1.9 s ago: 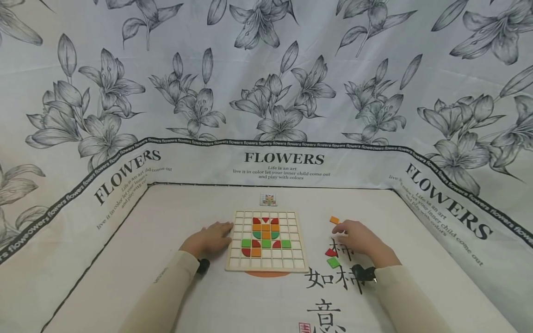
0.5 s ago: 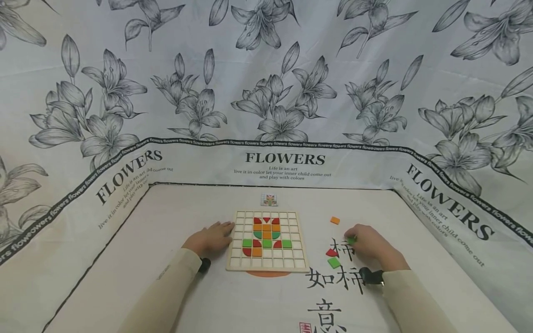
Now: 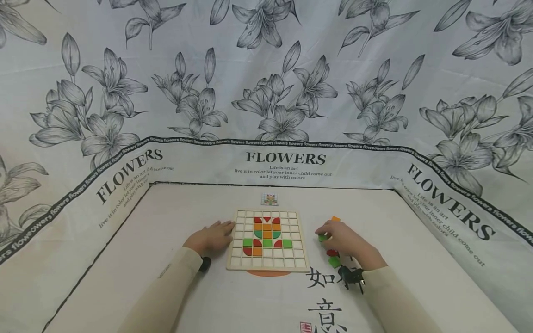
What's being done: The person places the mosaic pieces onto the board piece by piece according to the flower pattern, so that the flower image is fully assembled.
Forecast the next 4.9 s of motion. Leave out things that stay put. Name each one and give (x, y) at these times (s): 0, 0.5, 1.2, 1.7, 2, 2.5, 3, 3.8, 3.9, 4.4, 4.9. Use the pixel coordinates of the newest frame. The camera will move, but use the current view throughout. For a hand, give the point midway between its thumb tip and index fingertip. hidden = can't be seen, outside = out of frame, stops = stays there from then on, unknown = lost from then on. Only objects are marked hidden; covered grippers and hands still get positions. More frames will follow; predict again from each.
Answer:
green square tile: (322, 238) (293, 245) (269, 253) stops
right hand: (327, 239) (300, 247) (276, 254) (275, 254) (274, 254) (280, 253) (304, 235) (337, 220) (338, 220) (339, 222) (338, 228)

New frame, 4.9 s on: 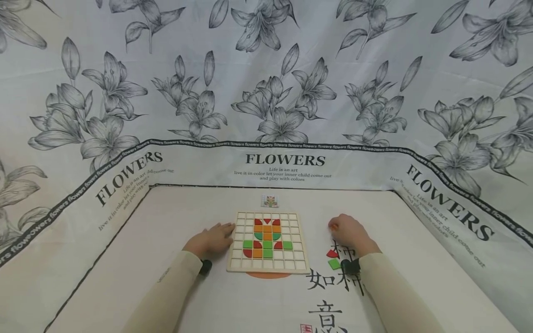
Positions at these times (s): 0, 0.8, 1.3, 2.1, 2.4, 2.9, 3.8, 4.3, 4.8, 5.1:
orange square tile: (334, 227) (314, 234) (296, 245) (280, 253) stops
right hand: (338, 229) (317, 235) (299, 247) (284, 258) (284, 258) (281, 256) (300, 247) (322, 242) (337, 251) (337, 253)

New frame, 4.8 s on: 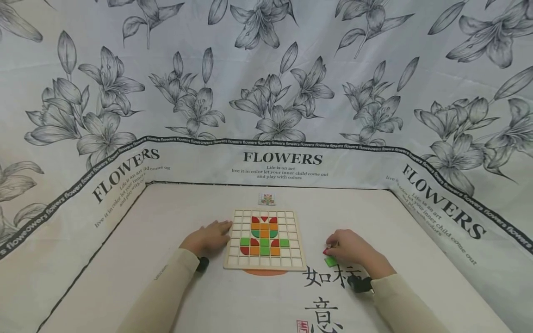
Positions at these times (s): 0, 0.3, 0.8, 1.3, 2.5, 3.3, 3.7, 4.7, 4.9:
red quarter-circle tile: (327, 251) (328, 251) (327, 251) (309, 248) (285, 251) stops
right hand: (333, 249) (334, 251) (333, 250) (314, 244) (291, 248) (292, 250) (294, 249) (333, 259) (337, 262)

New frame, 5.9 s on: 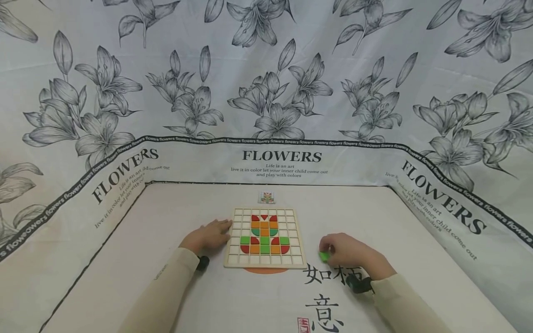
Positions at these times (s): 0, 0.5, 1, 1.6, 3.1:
green square tile: (325, 256) (311, 248) (295, 248) (274, 256) hidden
right hand: (331, 256) (314, 248) (298, 250) (281, 257) unknown

